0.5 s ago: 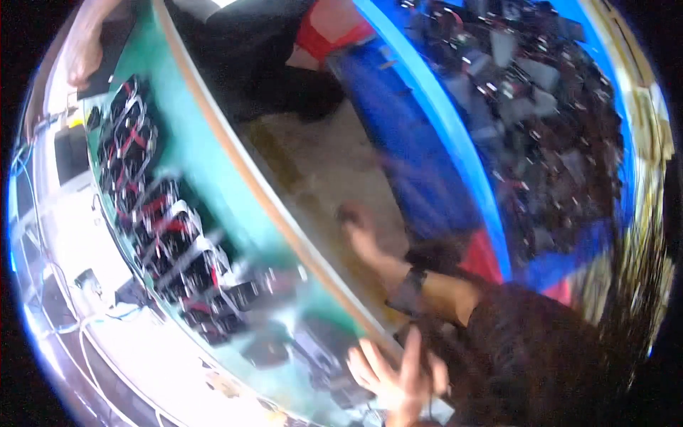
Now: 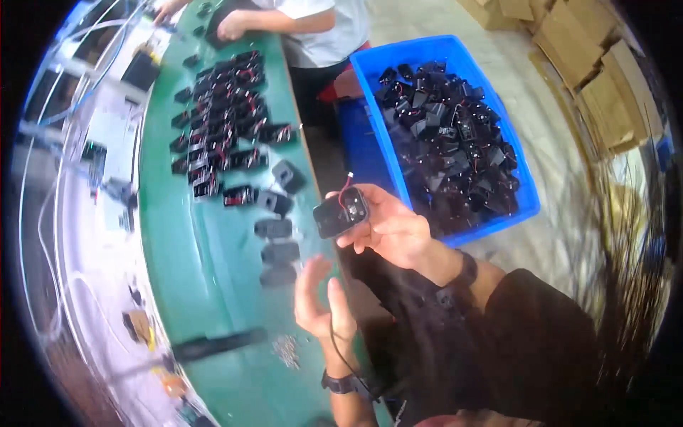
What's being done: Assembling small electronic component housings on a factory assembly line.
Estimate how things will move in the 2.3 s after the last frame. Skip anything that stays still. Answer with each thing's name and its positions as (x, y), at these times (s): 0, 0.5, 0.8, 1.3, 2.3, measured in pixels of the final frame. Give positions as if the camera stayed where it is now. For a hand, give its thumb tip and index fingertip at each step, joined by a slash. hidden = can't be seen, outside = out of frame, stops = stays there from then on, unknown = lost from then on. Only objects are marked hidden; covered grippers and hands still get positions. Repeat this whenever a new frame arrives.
black plastic housing with red wire: (340, 212) (322, 381) (339, 388) (359, 392) (371, 368)
left hand: (338, 280)/(307, 258) (318, 393)/(320, 367) (338, 400)/(337, 376) (355, 406)/(342, 385) (362, 373)/(353, 358)
right hand: (374, 227)/(345, 191) (353, 394)/(318, 382) (366, 397)/(339, 395) (386, 393)/(363, 397) (388, 372)/(366, 367)

